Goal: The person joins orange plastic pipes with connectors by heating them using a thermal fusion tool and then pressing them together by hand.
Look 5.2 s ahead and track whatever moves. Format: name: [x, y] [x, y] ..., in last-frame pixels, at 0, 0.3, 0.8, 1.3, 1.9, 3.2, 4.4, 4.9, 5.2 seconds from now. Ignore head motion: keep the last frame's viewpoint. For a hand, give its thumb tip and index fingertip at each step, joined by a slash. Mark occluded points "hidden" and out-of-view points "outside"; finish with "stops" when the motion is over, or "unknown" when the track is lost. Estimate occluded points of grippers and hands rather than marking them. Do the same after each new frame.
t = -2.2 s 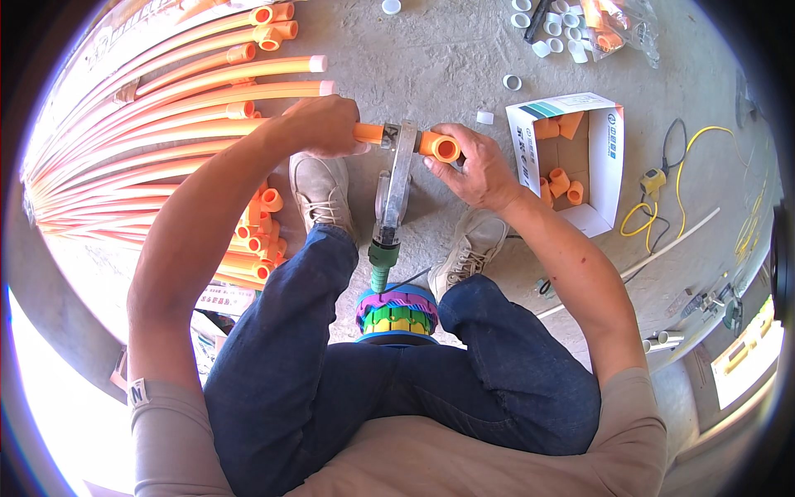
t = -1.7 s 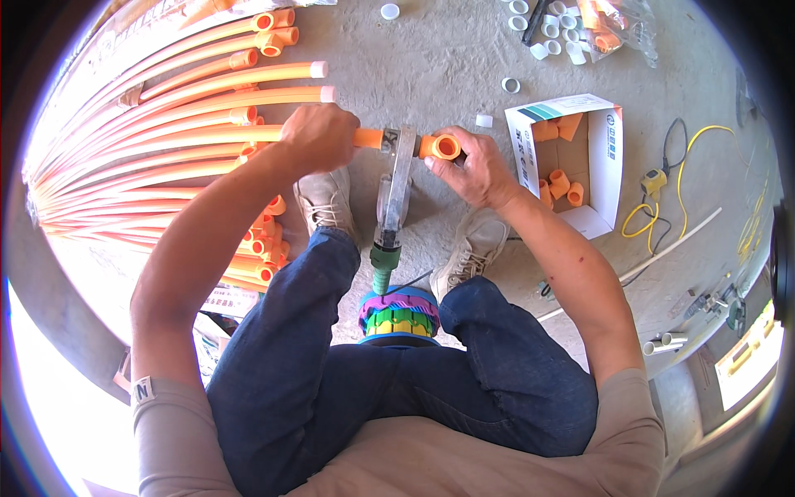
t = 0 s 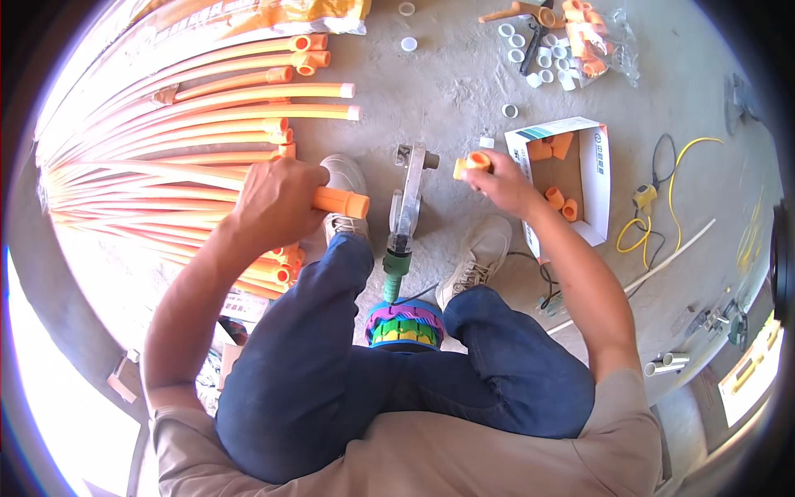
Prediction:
long orange plastic pipe: [205, 176] [213, 181] [223, 172] [217, 183] [219, 200] [235, 166] [227, 160] stops
orange elbow pipe connector: [472, 165] [468, 216] [455, 210] [447, 236] [441, 256] [462, 197] [486, 188] stops
left hand: [318, 195]/[310, 190] [344, 194]/[336, 187] [373, 185]/[341, 184] [375, 201]/[340, 203] [380, 222]/[345, 220] [375, 191]/[366, 171] [350, 165]/[342, 161] stops
right hand: [464, 172]/[465, 169] [456, 239]/[452, 194] [437, 231]/[435, 193] [419, 259]/[433, 207] [409, 273]/[427, 220] [437, 217]/[442, 193] [469, 191]/[459, 177] [473, 188]/[461, 179] [471, 185]/[458, 184]

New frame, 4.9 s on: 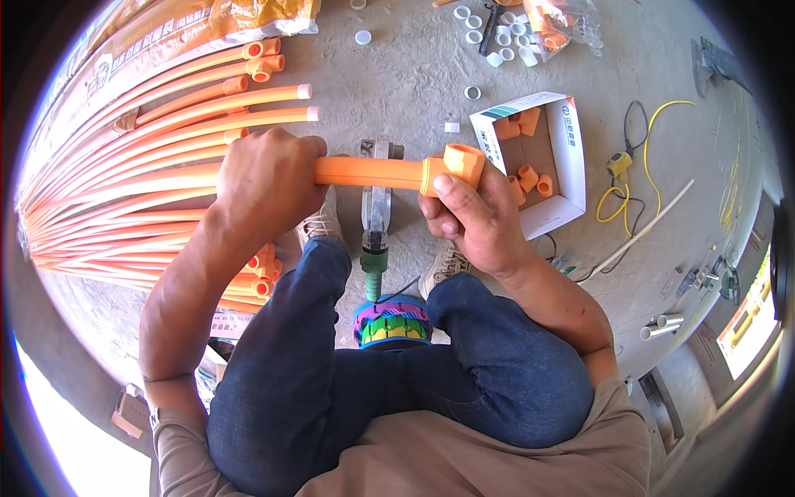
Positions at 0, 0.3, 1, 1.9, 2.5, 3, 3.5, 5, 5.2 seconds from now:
long orange plastic pipe: [193, 176] [194, 175] [207, 150] [202, 164] [168, 210] [143, 221] [130, 237] hidden hidden
orange elbow pipe connector: [453, 170] [451, 167] [454, 151] [466, 177] [443, 200] [286, 175] [235, 218] hidden hidden
long orange plastic pipe: [211, 125] [211, 125] [211, 125] [211, 125] [211, 125] [211, 125] [211, 125] [174, 169] [191, 181]
left hand: [314, 166]/[307, 162] [314, 164]/[308, 160] [332, 137]/[314, 141] [350, 142]/[310, 159] [303, 209]/[297, 206] [212, 203]/[212, 197] [184, 228]/[185, 221] [282, 157]/[278, 139] [294, 177]/[289, 165]
right hand: [439, 173]/[427, 166] [436, 170]/[424, 172] [444, 155]/[428, 150] [443, 199]/[439, 168] [458, 224]/[451, 182] [459, 209]/[453, 176] [443, 211]/[437, 179] [359, 192]/[351, 144] [343, 196]/[354, 183]

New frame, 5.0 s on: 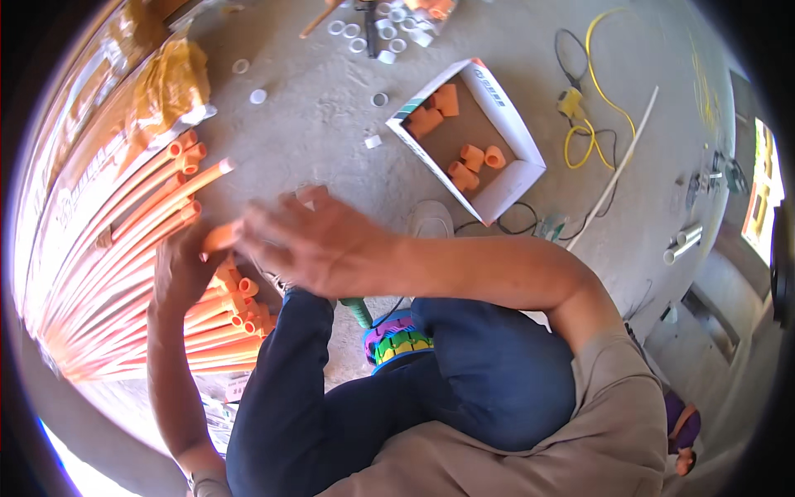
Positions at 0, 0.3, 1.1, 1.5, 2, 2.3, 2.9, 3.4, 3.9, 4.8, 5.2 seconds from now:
long orange plastic pipe: [155, 273] [171, 281] [176, 247] [189, 245] [196, 241] stops
orange elbow pipe connector: [472, 157] [472, 157] [475, 154] [427, 160] [350, 185] stops
left hand: [229, 237]/[219, 224] [245, 251]/[235, 244] [247, 223]/[240, 223] [258, 216]/[253, 215] [267, 213]/[263, 211] [271, 213]/[262, 211] [278, 218]/[261, 218] [275, 216]/[262, 216] [266, 216]/[265, 215] stops
right hand: [288, 251]/[261, 216] [282, 257]/[289, 240] [484, 159]/[474, 137] [455, 167]/[415, 134] [357, 196]/[348, 173] [352, 193]/[351, 172] [351, 197]/[354, 178] [355, 195]/[350, 176] [352, 196]/[346, 176] stops

